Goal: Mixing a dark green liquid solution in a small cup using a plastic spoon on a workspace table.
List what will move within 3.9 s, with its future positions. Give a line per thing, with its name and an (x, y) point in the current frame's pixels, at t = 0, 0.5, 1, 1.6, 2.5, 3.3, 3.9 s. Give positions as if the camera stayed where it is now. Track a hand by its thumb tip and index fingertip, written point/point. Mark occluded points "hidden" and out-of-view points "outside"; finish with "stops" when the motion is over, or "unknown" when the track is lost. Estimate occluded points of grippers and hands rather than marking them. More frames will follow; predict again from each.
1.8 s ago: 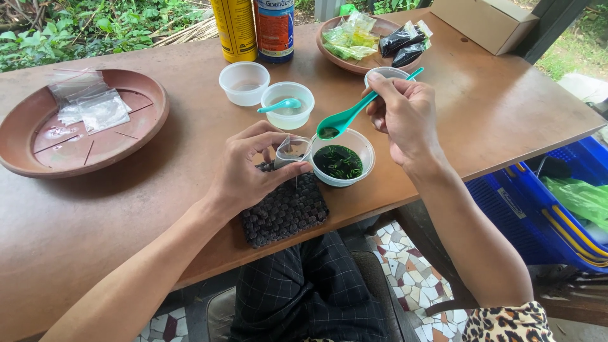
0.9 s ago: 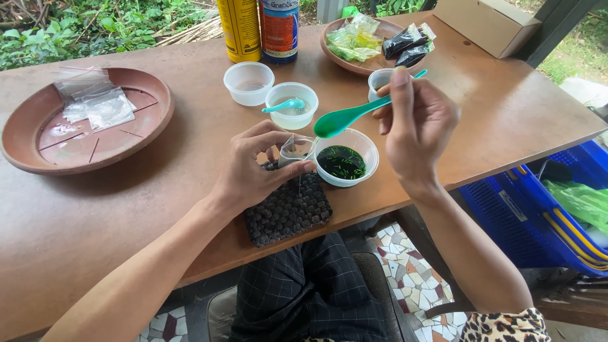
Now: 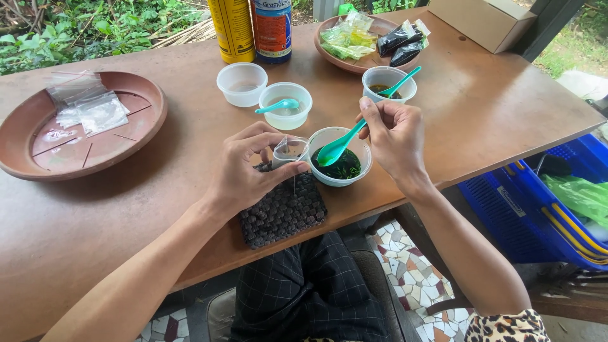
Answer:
long teal plastic spoon: (352, 133) (353, 133) (360, 129) (339, 108) (363, 121) (360, 138) (358, 137)
right hand: (362, 98)/(353, 122) (362, 100)/(354, 124) (372, 99)/(366, 114) (358, 67)/(349, 90) (393, 83)/(377, 107) (377, 98)/(364, 125) (375, 99)/(363, 124)

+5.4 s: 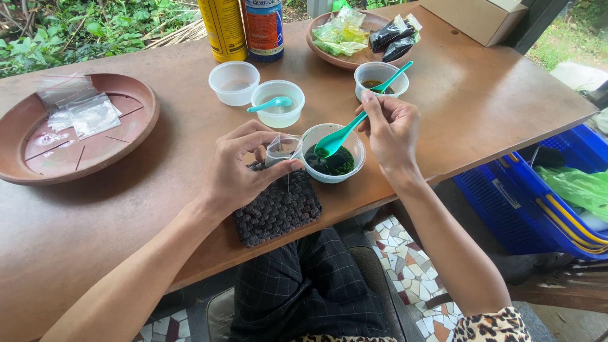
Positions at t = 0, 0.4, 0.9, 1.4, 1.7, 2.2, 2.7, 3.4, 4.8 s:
long teal plastic spoon: (350, 127) (349, 129) (342, 114) (342, 114) (344, 120) (341, 121) stops
right hand: (365, 91)/(354, 112) (368, 97)/(355, 114) (351, 67)/(349, 97) (349, 72)/(346, 97) (343, 71)/(345, 100) (338, 75)/(343, 103) (333, 79)/(337, 106) (331, 84)/(335, 107) (328, 86)/(334, 111)

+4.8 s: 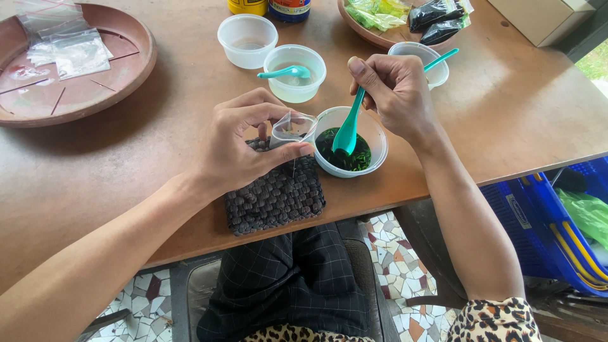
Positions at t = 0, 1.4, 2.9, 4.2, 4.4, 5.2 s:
long teal plastic spoon: (355, 107) (323, 97) (352, 105) (335, 78) (329, 93) (369, 98)
left hand: (310, 150)/(301, 121) (307, 147)/(299, 121) (308, 146)/(303, 119) (308, 147)/(303, 120) (309, 147)/(303, 120) (305, 144)/(299, 107)
right hand: (352, 62)/(353, 93) (344, 57)/(335, 82) (350, 62)/(351, 93) (361, 14)/(348, 59) (352, 53)/(345, 74) (386, 41)/(378, 79)

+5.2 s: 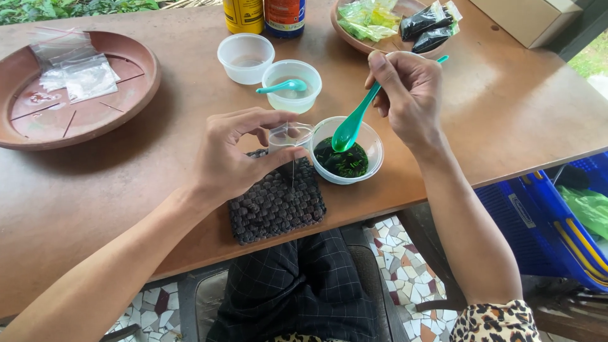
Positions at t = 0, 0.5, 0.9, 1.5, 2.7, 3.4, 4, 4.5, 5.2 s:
long teal plastic spoon: (363, 106) (353, 115) (351, 115) (362, 98) (376, 70) (358, 108) stops
small clear zip bag with dark liquid: (289, 145) (290, 148) (292, 151) (291, 150) (286, 149) (275, 140) (274, 139) (281, 147) (283, 145)
left hand: (303, 153)/(296, 118) (305, 156)/(298, 123) (307, 159)/(298, 135) (307, 158)/(299, 138) (301, 149)/(302, 135) (286, 127)/(286, 124) (286, 127)/(283, 128) (291, 136)/(291, 133) (298, 154)/(294, 130)
right hand: (375, 53)/(370, 88) (351, 76)/(352, 103) (349, 72)/(350, 103) (366, 53)/(368, 85) (427, 16)/(399, 51) (373, 57)/(366, 87) (372, 58)/(366, 89) (367, 62)/(361, 94) (366, 61)/(357, 90)

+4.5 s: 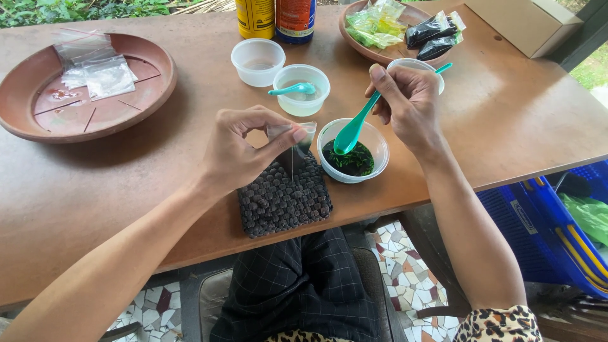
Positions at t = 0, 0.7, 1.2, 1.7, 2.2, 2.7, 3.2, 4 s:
long teal plastic spoon: (364, 112) (363, 113) (361, 118) (359, 123) (371, 108) (358, 91) (322, 111) (369, 89)
left hand: (302, 135)/(301, 132) (307, 152)/(304, 129) (308, 151)/(307, 130) (310, 153)/(308, 132) (310, 154)/(308, 133) (311, 154)/(306, 131) (306, 151)/(302, 122) (312, 151)/(307, 124)
right hand: (374, 67)/(368, 97) (373, 66)/(364, 93) (360, 73)/(358, 103) (355, 81)/(356, 110) (371, 74)/(371, 90) (370, 45)/(367, 75) (331, 81)/(333, 102) (417, 43)/(390, 73)

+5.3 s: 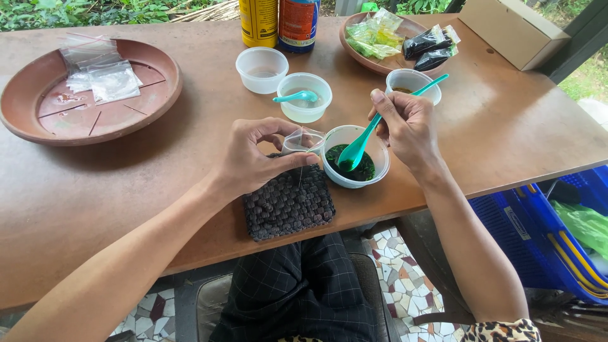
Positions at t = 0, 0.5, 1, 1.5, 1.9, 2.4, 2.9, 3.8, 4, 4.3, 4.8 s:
long teal plastic spoon: (369, 130) (384, 113) (351, 99) (355, 105) (371, 115) (363, 128) (363, 129) (378, 118) (378, 106) (352, 98) (355, 109)
right hand: (374, 91)/(368, 117) (395, 76)/(387, 98) (375, 53)/(360, 85) (397, 76)/(374, 89) (390, 69)/(379, 96) (368, 90)/(363, 116) (365, 92)/(362, 117) (384, 83)/(379, 102) (389, 68)/(382, 89) (373, 52)/(361, 83) (394, 72)/(374, 90)

